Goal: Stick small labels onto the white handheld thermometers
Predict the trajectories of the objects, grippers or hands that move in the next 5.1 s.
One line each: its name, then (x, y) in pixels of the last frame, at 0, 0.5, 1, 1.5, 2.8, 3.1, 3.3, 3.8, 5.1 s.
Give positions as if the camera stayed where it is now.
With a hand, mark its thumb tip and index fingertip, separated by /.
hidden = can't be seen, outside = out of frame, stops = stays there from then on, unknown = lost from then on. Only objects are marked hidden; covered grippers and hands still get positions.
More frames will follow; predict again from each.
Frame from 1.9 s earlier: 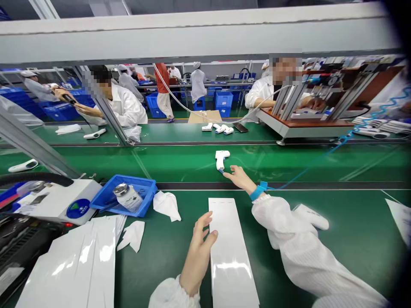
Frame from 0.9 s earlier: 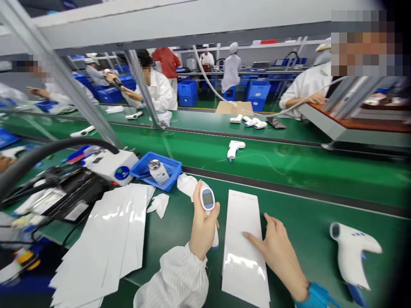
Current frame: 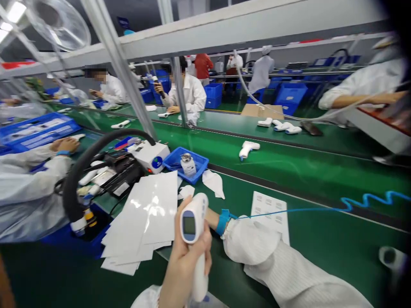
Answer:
white handheld thermometer: (196, 240) (301, 210) (313, 197) (298, 192) (298, 197) (298, 198) (296, 200) (296, 201) (316, 184)
blank glossy backing sheet: (205, 216) (163, 203) stops
left hand: (208, 224)/(185, 199) (266, 221)/(248, 197) (281, 218)/(265, 198) (278, 218)/(265, 197) (277, 222)/(265, 198) (277, 225)/(264, 198) (275, 228)/(262, 198) (267, 217)/(261, 199) (270, 210)/(268, 196)

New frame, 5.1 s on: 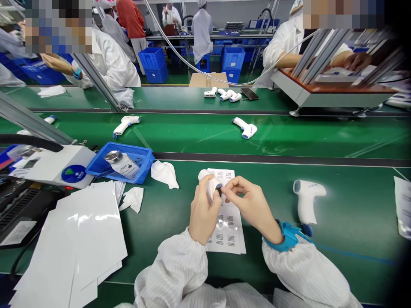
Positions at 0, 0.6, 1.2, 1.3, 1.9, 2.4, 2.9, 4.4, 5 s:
white handheld thermometer: (213, 188) (214, 195) (194, 144) (193, 130) (119, 130) stops
white handheld thermometer: (246, 128) (246, 128) (246, 128) (246, 128) (227, 135) (210, 141) (220, 211) hidden outside
left hand: (216, 191)/(214, 177) (223, 208)/(215, 178) (204, 188)/(196, 172) (204, 190)/(203, 177) (209, 189)/(208, 185) (193, 180)/(198, 174) (224, 196)/(209, 182) outside unknown
right hand: (221, 189)/(226, 194) (217, 184)/(219, 184) (201, 162)/(202, 157) (200, 145)/(204, 140) unknown

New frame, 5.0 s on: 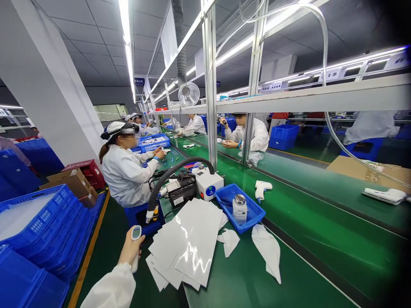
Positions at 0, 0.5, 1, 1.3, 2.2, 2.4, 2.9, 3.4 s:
white handheld thermometer: (181, 287) outside outside outside outside outside outside outside

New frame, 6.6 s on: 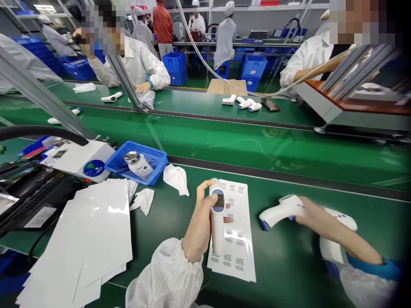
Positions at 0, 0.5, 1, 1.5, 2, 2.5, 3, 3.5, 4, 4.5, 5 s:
white handheld thermometer: (217, 214) (239, 225) (237, 224) (236, 227) (238, 228) (238, 230) (240, 232) (239, 231) (242, 236) (237, 230) (238, 232)
white handheld thermometer: (284, 210) (311, 215) stops
left hand: (216, 191)/(216, 185) (250, 234)/(232, 189) (249, 232)/(231, 186) (250, 239)/(232, 187) (251, 237)/(233, 189) (251, 241)/(234, 190) (254, 242)/(235, 190) (244, 223)/(233, 190) (250, 230)/(239, 195) (243, 222)/(230, 191) (243, 228)/(232, 192)
right hand: (298, 211)/(291, 202) (246, 202)/(248, 203) (254, 212)/(265, 209) (244, 209)/(252, 204) (244, 209)/(255, 202) (246, 211)/(257, 203) (246, 210)/(258, 203) (247, 211)/(258, 199) (248, 205)/(259, 198) (251, 216)/(258, 220) (248, 207)/(258, 200)

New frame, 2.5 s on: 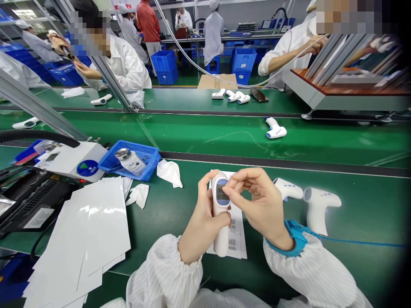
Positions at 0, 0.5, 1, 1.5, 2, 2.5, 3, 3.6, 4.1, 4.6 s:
white handheld thermometer: (221, 208) (222, 209) (222, 209) (224, 212) (220, 208) (221, 210) (220, 210) (220, 208) (215, 196) (208, 185)
left hand: (232, 216)/(217, 174) (234, 216)/(217, 174) (226, 201)/(217, 174) (230, 206)/(222, 178) (225, 200)/(214, 175) (226, 206)/(216, 175) (225, 203)/(214, 176) (226, 201)/(214, 175) (216, 189)/(213, 181) (211, 186)/(208, 178)
right hand: (225, 189)/(233, 180) (225, 188)/(234, 180) (226, 189)/(234, 177) (227, 183)/(235, 176) (229, 192)/(234, 195) (227, 185)/(234, 177) (226, 185)/(230, 176) (227, 186)/(230, 178) (219, 186)/(222, 189) (222, 189)/(225, 194)

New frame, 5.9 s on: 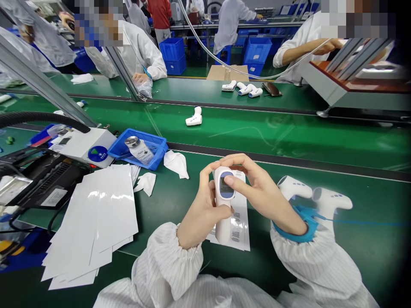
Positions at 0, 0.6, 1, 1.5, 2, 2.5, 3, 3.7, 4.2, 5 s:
white handheld thermometer: (223, 198) (129, 172) (116, 161) (101, 164) (97, 189) (143, 193) (202, 161) (191, 115) stops
white handheld thermometer: (195, 118) (195, 118) (186, 119) (188, 118) (209, 135) (255, 172) (290, 165) stops
white handheld thermometer: hidden (274, 128) (274, 128) (274, 128) (274, 128) (274, 128) (274, 128) (271, 132) (256, 149) (216, 197)
left hand: (233, 209)/(222, 165) (166, 161)/(169, 159) (156, 165)/(150, 159) (142, 164)/(140, 161) (141, 171)/(135, 164) (181, 178)/(165, 157) (204, 157)/(200, 147) (195, 181)/(194, 175) (224, 183)/(206, 164) (227, 190)/(213, 171)
right hand: (225, 177)/(222, 168) (185, 117)/(197, 117) (177, 116)/(183, 114) (179, 130)/(180, 122) unknown

